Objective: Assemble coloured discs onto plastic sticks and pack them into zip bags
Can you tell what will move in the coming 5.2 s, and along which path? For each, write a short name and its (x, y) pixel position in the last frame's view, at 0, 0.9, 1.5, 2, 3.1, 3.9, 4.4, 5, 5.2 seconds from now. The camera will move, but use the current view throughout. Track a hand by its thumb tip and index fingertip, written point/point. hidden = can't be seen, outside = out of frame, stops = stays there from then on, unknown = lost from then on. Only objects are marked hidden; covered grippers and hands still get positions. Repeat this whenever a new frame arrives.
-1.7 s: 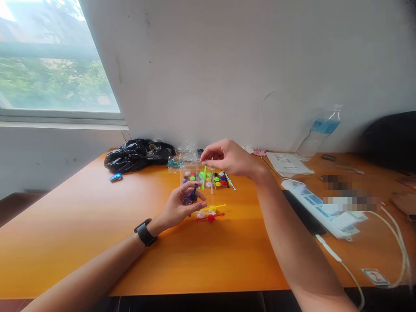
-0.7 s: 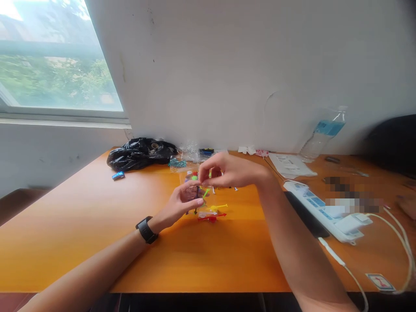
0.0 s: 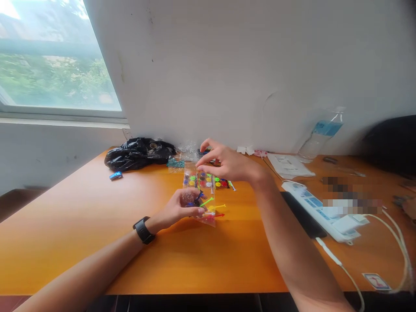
clear zip bag: (199, 195) (201, 197) (201, 198) (200, 198) (197, 189) (190, 180) (191, 182) (194, 184) (194, 185)
green stick with disc: (204, 204) (205, 206) (203, 206) (201, 205) (202, 200) (197, 188) (198, 192) (201, 196) (201, 197)
yellow stick with disc: (213, 208) (213, 208) (213, 208) (213, 208) (213, 208) (209, 204) (219, 144) (199, 162) (201, 166)
left hand: (208, 209)/(204, 205) (208, 211)/(204, 202) (205, 208)/(203, 199) (204, 208)/(200, 199) (203, 201)/(200, 194) (197, 190)/(193, 185) (199, 194)/(196, 189) (205, 199)/(201, 191) (205, 199)/(201, 191)
right hand: (201, 170)/(201, 174) (204, 169)/(194, 166) (212, 175)/(198, 165) (216, 177)/(202, 169) (223, 161)/(214, 157) (219, 210)/(216, 202) (226, 144)/(231, 146) (208, 160)/(207, 163) (210, 158)/(203, 164)

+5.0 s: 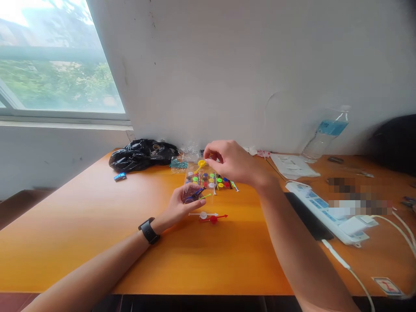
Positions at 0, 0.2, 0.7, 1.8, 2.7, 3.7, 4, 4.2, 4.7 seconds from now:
clear zip bag: (196, 185) (196, 186) (196, 187) (195, 187) (193, 186) (182, 172) (180, 171) (180, 171) (185, 176)
green stick with disc: (204, 198) (204, 199) (204, 200) hidden (198, 203) (195, 180) (194, 183) (194, 184) (193, 188)
yellow stick with disc: (202, 164) (203, 167) (201, 178) (209, 178) (206, 191) (188, 182) (186, 181) (187, 182) (190, 185)
white stick with disc: (203, 216) (203, 216) (203, 216) (203, 216) (203, 216) (203, 216) (202, 217) (201, 218) (193, 173)
left hand: (208, 200)/(203, 192) (208, 201)/(204, 193) (208, 201)/(202, 195) (206, 201)/(202, 195) (204, 194)/(201, 192) (198, 186)/(193, 181) (194, 184)/(190, 178) (194, 185)/(190, 180) (200, 190)/(195, 186)
right hand: (210, 161)/(209, 164) (213, 160)/(206, 165) (205, 169)/(200, 174) (222, 164)/(213, 167) (206, 181)/(211, 183) (211, 183)/(210, 187) (208, 223)/(206, 219) (207, 220)/(206, 218) (195, 173)/(198, 172)

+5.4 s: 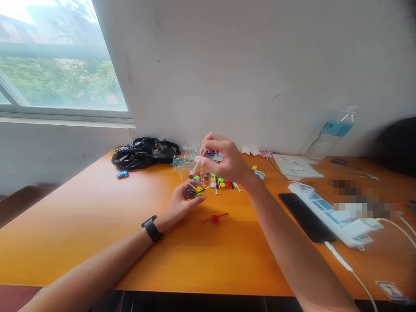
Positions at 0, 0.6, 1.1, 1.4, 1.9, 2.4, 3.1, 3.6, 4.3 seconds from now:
clear zip bag: (192, 180) (194, 182) (195, 182) (195, 180) (188, 172) (189, 174) (199, 184) stops
white stick with disc: (198, 160) (201, 173) (208, 186) (209, 188) (198, 178) (202, 182) (210, 190) stops
red stick with disc: (215, 218) (215, 218) (215, 218) (215, 218) (216, 218) (212, 196) (206, 162) (210, 161) (206, 177)
left hand: (208, 196)/(204, 187) (209, 197)/(206, 188) (210, 198)/(206, 189) (211, 198)/(206, 187) (200, 185)/(193, 180) (201, 190)/(195, 183) (211, 198)/(206, 191) stops
right hand: (204, 159)/(207, 161) (203, 168)/(209, 175) (204, 176)/(218, 183) (202, 174)/(211, 175) (216, 213)/(218, 205) unknown

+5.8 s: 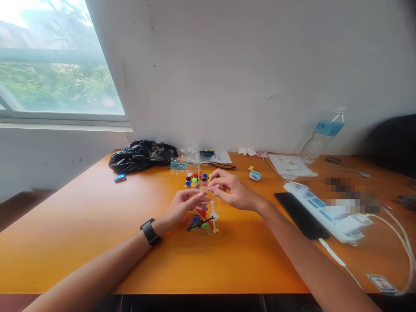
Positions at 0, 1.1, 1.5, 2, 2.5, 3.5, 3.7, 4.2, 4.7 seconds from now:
clear zip bag: (203, 213) (207, 224) (207, 221) (205, 221) (207, 219) (208, 225) (207, 228) (209, 224) (206, 216)
green stick with disc: (205, 225) (209, 237) (209, 235) (206, 235) (209, 231) (208, 237) (208, 239) (211, 235) (208, 228)
yellow stick with disc: (214, 227) (218, 237) (217, 236) (214, 236) (217, 233) (217, 239) (217, 240) (219, 235) (216, 228)
white stick with disc: (214, 216) (217, 226) (217, 223) (215, 224) (217, 221) (217, 227) (217, 227) (218, 224) (215, 217)
red stick with disc: (203, 213) (207, 222) (206, 220) (204, 219) (207, 218) (207, 220) (206, 222) (208, 219) (205, 214)
left hand: (205, 194)/(209, 196) (203, 193)/(201, 191) (199, 192)/(200, 191) (201, 193)/(199, 186) (201, 193)/(202, 191) (205, 198)/(203, 194) (207, 199)/(205, 198) (204, 197)/(202, 200) (201, 194)/(201, 196)
right hand: (210, 190)/(210, 195) (215, 190)/(216, 190) (218, 191)/(215, 193) (215, 193)/(215, 189) (215, 193)/(212, 191) (210, 196)/(210, 200) (208, 201)/(208, 202) (213, 196)/(213, 198) (217, 194)/(212, 194)

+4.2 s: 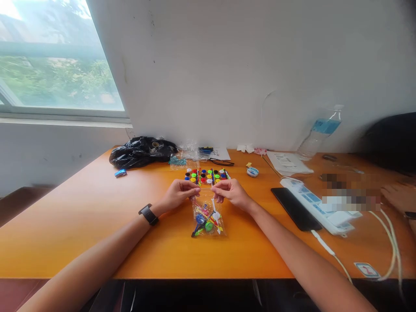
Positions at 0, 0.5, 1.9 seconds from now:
clear zip bag: (207, 216) (205, 209) (192, 212)
green stick with disc: (209, 226) (206, 219) (189, 220)
yellow stick with disc: (216, 226) (214, 220) (196, 224)
white stick with disc: (216, 216) (213, 209) (200, 214)
red stick with disc: (206, 211) (203, 206) (192, 208)

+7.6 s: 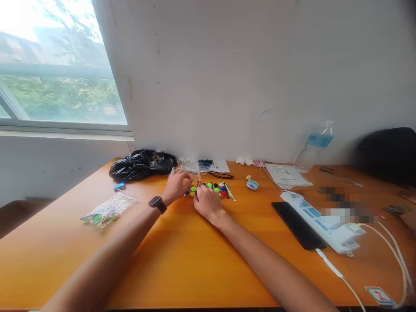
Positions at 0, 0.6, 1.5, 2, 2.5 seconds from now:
left hand: (193, 180)/(190, 182) (200, 222)/(199, 226) (199, 229)/(198, 225) (196, 226)/(198, 225) (197, 226)/(198, 225)
right hand: (198, 195)/(198, 195) (197, 196)/(198, 198) (200, 186)/(199, 189) (200, 191)/(199, 192) (199, 192)/(198, 192)

